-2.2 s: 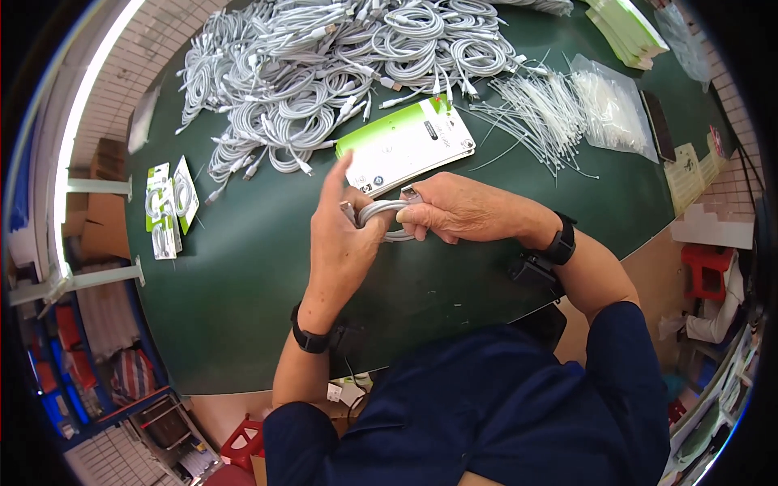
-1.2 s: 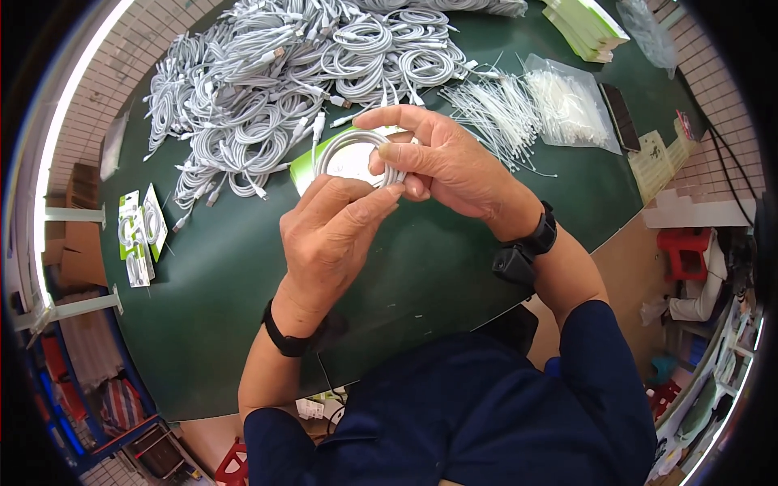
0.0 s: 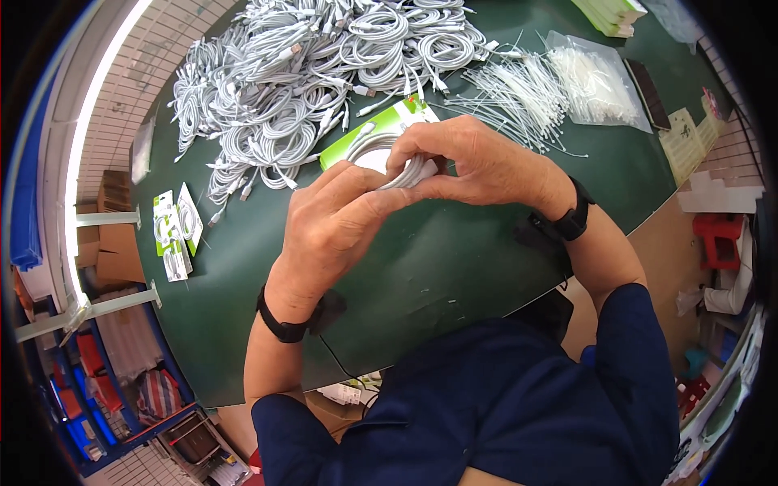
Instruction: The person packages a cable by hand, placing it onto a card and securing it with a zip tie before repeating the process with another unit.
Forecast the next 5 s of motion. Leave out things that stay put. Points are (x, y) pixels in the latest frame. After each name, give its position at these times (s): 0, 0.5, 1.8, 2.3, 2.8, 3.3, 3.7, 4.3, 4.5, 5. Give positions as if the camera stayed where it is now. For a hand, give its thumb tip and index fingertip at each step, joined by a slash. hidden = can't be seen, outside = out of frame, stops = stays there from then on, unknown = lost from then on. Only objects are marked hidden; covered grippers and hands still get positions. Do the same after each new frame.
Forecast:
coiled white USB cable: (383, 160) (378, 147) (401, 170) (407, 141) (420, 116) (432, 98) (425, 103) (445, 73) (420, 112) (408, 123)
green and white packaging card: (377, 137) (377, 137) (377, 137) (377, 137) (394, 148) (383, 131) (371, 139) (375, 185) (412, 210) (356, 244)
left hand: (388, 205)/(404, 192) (388, 193)/(396, 182) (389, 216)/(397, 208) (386, 186)/(377, 168) (401, 186)/(379, 120) (399, 154)/(389, 125) (378, 154)/(376, 140) (374, 182)/(356, 184) (411, 201)/(397, 199) (329, 186)/(336, 182)
right hand: (416, 196)/(401, 164) (415, 184)/(431, 151) (431, 203)/(425, 188) (431, 175)/(428, 161) (445, 144)/(441, 132) (457, 125)/(456, 110) (448, 130)/(446, 115) (472, 105)/(479, 79) (446, 144)/(444, 126) (424, 152)/(422, 138)

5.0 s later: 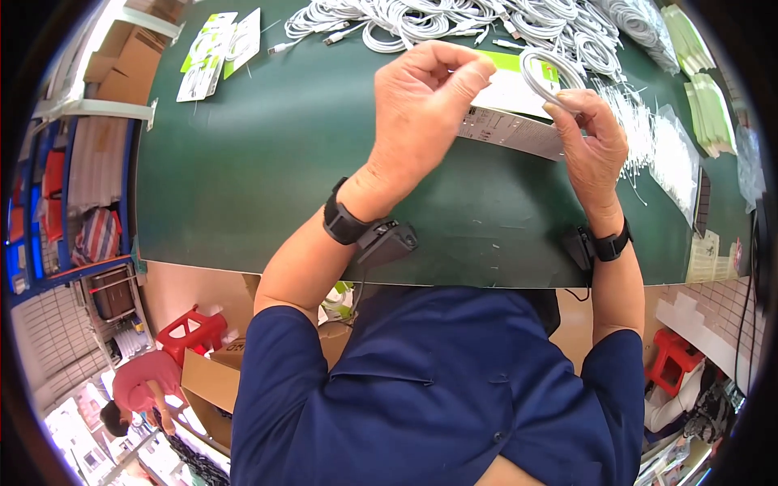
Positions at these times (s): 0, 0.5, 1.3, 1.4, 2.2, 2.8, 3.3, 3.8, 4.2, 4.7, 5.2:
coiled white USB cable: (553, 79) (526, 103) (511, 95) (523, 91) (514, 111) (513, 103) (506, 104) (503, 104) stops
green and white packaging card: (501, 129) (489, 151) (506, 101) (515, 99) (511, 122) (508, 116) (503, 117) (500, 117) (497, 119) (500, 122) (499, 111)
left hand: (486, 68)/(487, 71) (473, 131)/(503, 170) (483, 136)/(505, 119) (491, 128)/(514, 110) (512, 103)/(507, 94) (512, 97)/(509, 102) (502, 104)/(498, 99) (496, 101)/(496, 97) (495, 106)/(490, 103) (496, 108)/(492, 103) (493, 101)/(488, 91)
right hand: (548, 110)/(557, 98) (521, 135)/(536, 129) (524, 149)/(528, 129) (529, 143)/(531, 121) (514, 155)/(517, 130) (507, 146)/(517, 129) (509, 146)/(512, 127) (503, 144)/(508, 129) (499, 146)/(505, 135) (503, 150)/(503, 136) (500, 147)/(500, 129)

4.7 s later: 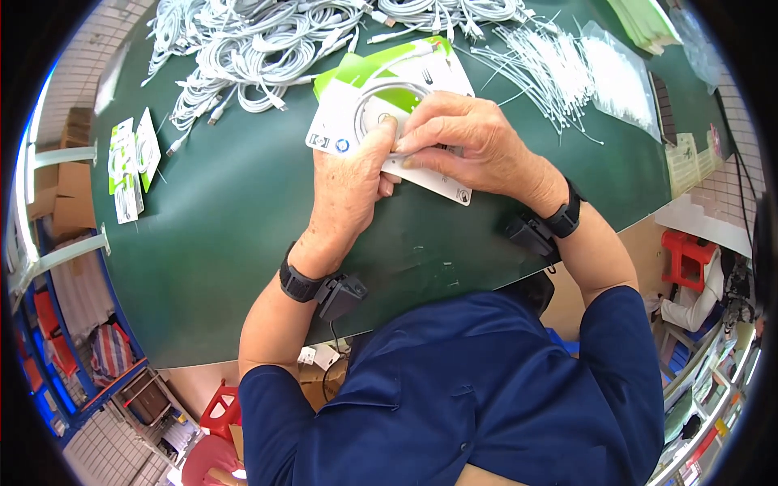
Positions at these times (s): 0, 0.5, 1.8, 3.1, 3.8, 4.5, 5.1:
coiled white USB cable: (395, 115) (393, 113) (319, 85) (514, 269) (562, 278) (565, 284) (566, 271)
green and white packaging card: (395, 134) (391, 123) (341, 91) (450, 224) (479, 259) (482, 272) (473, 253)
white zip tie: hidden hidden (505, 73) (459, 62) (505, 114) (482, 180) (455, 161)
left hand: (388, 118)/(386, 109) (382, 111)/(377, 99) (312, 85)/(305, 75) (423, 234)/(454, 197) (446, 253)/(485, 231) (448, 259)/(485, 238) (445, 234)/(463, 197)
right hand: (415, 157)/(406, 145) (410, 156)/(400, 140) (509, 86)/(515, 79) (463, 80)/(458, 80) (476, 147)/(477, 128) (449, 192)/(455, 162) (459, 147)/(446, 101)

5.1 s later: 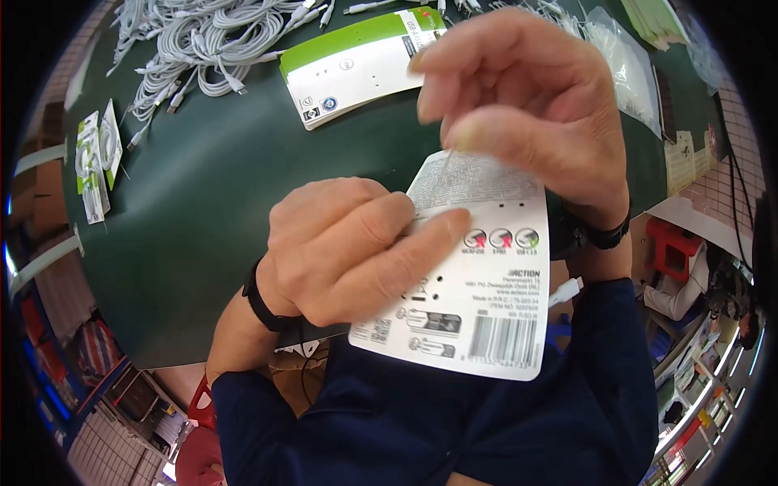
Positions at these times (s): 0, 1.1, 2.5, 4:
coiled white USB cable: (563, 294) (384, 19) (398, 21) (392, 16)
green and white packaging card: (459, 267) (398, 18) (392, 25) (391, 20)
white zip tie: (446, 168) (408, 111) (426, 123) (432, 145)
left hand: (428, 241)/(453, 207) (368, 17)/outside (383, 24)/outside (382, 26)/outside
right hand: (452, 150)/(438, 91) (417, 108)/(409, 98) (417, 85)/(415, 77) (398, 115)/(425, 108)

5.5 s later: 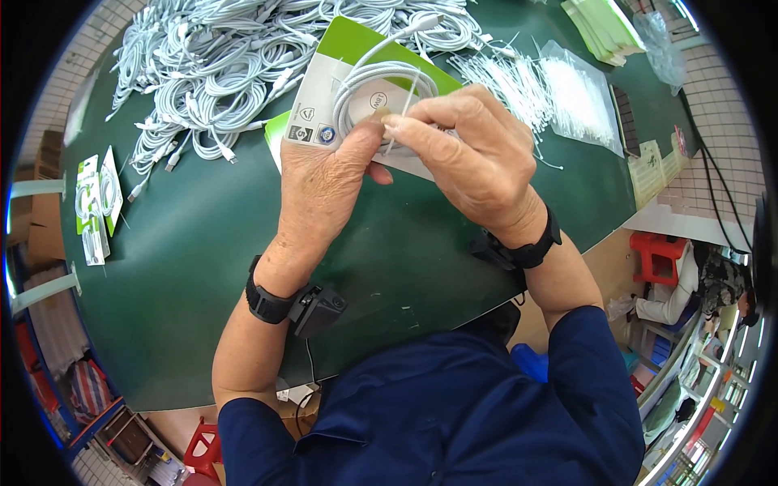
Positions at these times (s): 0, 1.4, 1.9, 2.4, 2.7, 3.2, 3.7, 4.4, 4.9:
coiled white USB cable: (384, 106) (367, 99) (369, 100) (372, 102) (390, 113) (388, 113) (380, 112) (405, 151) (408, 153)
green and white packaging card: (379, 103) (365, 91) (364, 92) (368, 92) (378, 98) (382, 100) (387, 102) (404, 136) (411, 141)
white zip tie: (402, 115) (377, 165) (380, 165) (381, 166) (396, 151) (395, 152) (374, 160) (388, 190) hidden
left hand: (381, 116)/(375, 88) (352, 93)/(341, 79) (352, 93)/(342, 81) (356, 97)/(345, 85) (376, 111)/(364, 96) (380, 112)/(369, 100) (364, 104)/(352, 80) (390, 141)/(374, 107) (400, 149)/(377, 108)
right hand: (418, 134)/(396, 117) (406, 159)/(388, 151) (404, 155)/(393, 149) (400, 151)/(391, 142) (403, 138)/(396, 128) (409, 143)/(401, 131) (515, 40)/(510, 32) (470, 167)/(442, 150) (458, 163)/(435, 117)

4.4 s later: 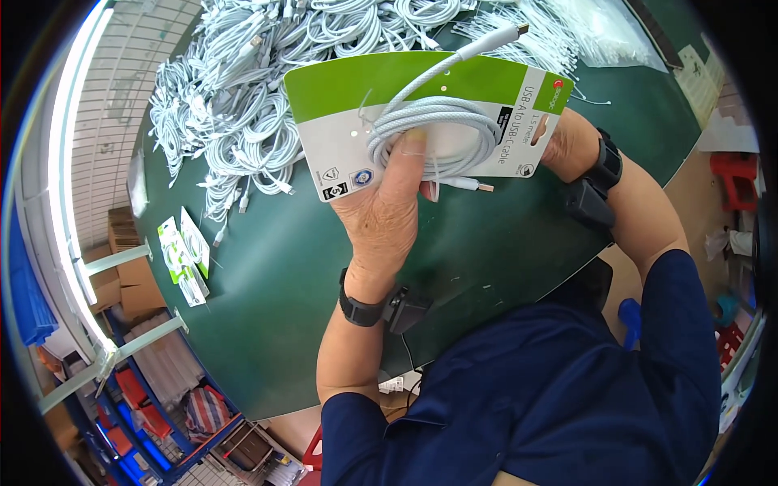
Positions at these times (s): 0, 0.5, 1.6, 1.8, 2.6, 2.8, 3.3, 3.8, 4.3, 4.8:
coiled white USB cable: (434, 137) (438, 138) (524, 272) (523, 268) (520, 248) (425, 189) (398, 162) (415, 193) (411, 174) (419, 178)
green and white packaging card: (428, 124) (436, 126) (452, 242) (450, 244) (434, 240) (401, 180) (399, 155) (427, 175) (413, 167) (422, 166)
white zip tie: (436, 177) hidden (412, 175) (419, 171) (423, 164) (402, 147) hidden hidden hidden hidden
left hand: (416, 133)/(389, 106) (428, 138)/(393, 107) (455, 224)/(431, 214) (452, 223)/(430, 211) (440, 215)/(413, 208) (416, 183)/(399, 179) (345, 179)/(302, 160) (402, 186)/(386, 153) (396, 178)/(386, 164) (396, 182)/(391, 172)
right hand: (512, 129)/(481, 120) (490, 132)/(452, 94) (432, 159)/(441, 159) (435, 201)/(435, 190) (425, 184)/(431, 182) (420, 143)/(414, 142) (432, 116)/(414, 99) (438, 148)/(423, 129) (431, 145)/(420, 133) (440, 151)/(429, 141)

